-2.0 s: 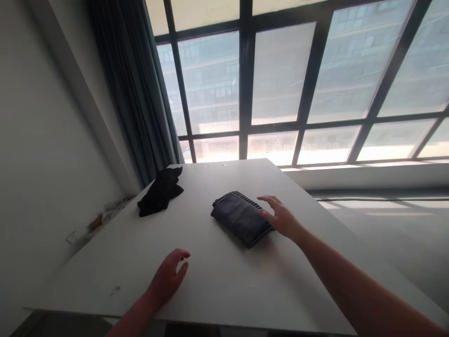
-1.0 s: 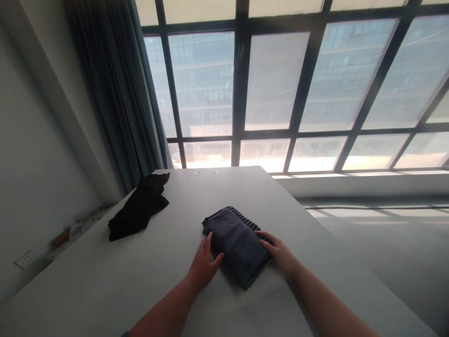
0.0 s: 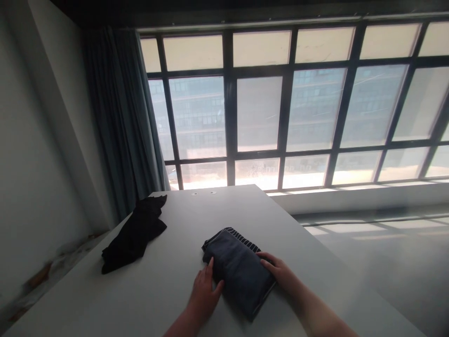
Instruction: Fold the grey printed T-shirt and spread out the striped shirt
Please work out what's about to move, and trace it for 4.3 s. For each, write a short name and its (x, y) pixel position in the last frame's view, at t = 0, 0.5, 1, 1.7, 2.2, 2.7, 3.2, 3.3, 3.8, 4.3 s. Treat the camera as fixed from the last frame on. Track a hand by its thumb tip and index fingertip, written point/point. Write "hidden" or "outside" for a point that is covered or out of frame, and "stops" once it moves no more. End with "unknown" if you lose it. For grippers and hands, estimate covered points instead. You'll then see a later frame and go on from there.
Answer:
dark blue-grey collared shirt: (239, 272) (238, 273) (237, 272) (237, 272) (230, 269) (213, 264) (215, 285) (219, 281) (220, 278) (223, 273)
left hand: (220, 282)/(212, 258) (219, 283)/(212, 259) (218, 301)/(215, 269) (218, 300)/(214, 268) (229, 314)/(223, 267) (207, 271)/(206, 261) (193, 266)/(199, 261) (195, 265)/(198, 256) (187, 259)/(189, 261) (192, 283)/(194, 269)
right hand: (259, 260)/(254, 256) (260, 260)/(254, 257) (259, 259)/(254, 256) (260, 259)/(254, 256) (244, 282)/(240, 263) (237, 296)/(242, 262) (230, 330)/(227, 299) (230, 324)/(222, 296) (256, 281)/(249, 261) (238, 299)/(233, 278)

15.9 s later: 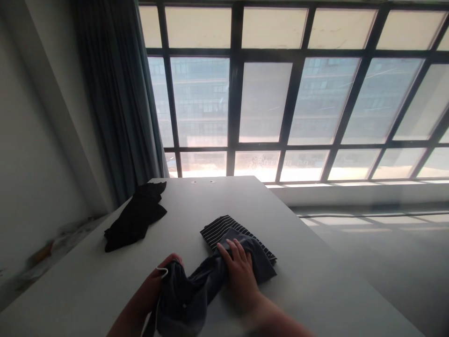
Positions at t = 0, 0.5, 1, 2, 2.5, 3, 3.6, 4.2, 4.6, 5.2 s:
dark blue-grey collared shirt: (203, 284) (129, 296) (179, 330) outside (141, 242) (135, 211) (128, 222) stops
black shirt with white stripes: (228, 231) (228, 231) (228, 231) (228, 231) (228, 231) (228, 231) (228, 231) (239, 248) (240, 247) (242, 244)
right hand: (228, 267)/(217, 248) (218, 284)/(211, 279) outside/(208, 330) (232, 335)/(213, 335) (225, 301)/(206, 299) (223, 309)/(208, 307) (214, 313)/(207, 311) (250, 247)/(250, 237) (250, 248)/(249, 243) (258, 244)/(252, 239)

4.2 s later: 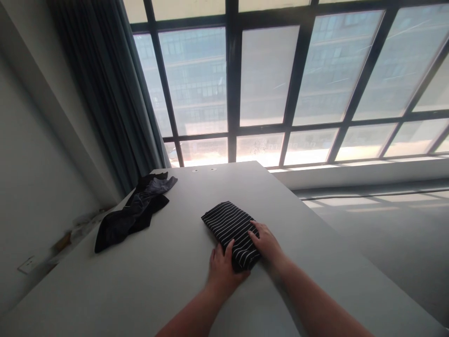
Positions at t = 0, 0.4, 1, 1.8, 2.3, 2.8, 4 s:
folded grey T-shirt: hidden hidden (247, 258) (234, 260) stops
left hand: (246, 271)/(232, 240) (229, 264)/(226, 235) (224, 257)/(225, 239) (223, 253)/(223, 247) (212, 245)/(216, 244) (204, 239)/(207, 237) (198, 247)/(200, 249)
right hand: (250, 230)/(250, 221) (250, 232)/(249, 227) (257, 228)/(252, 223) (248, 239)/(249, 236) unknown

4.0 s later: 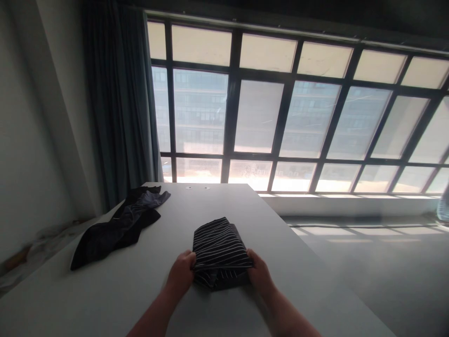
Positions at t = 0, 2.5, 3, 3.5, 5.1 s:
black shirt with white stripes: (221, 251) (223, 239) hidden hidden (208, 215)
right hand: (243, 263)/(246, 265) (288, 212)/(285, 216) unknown

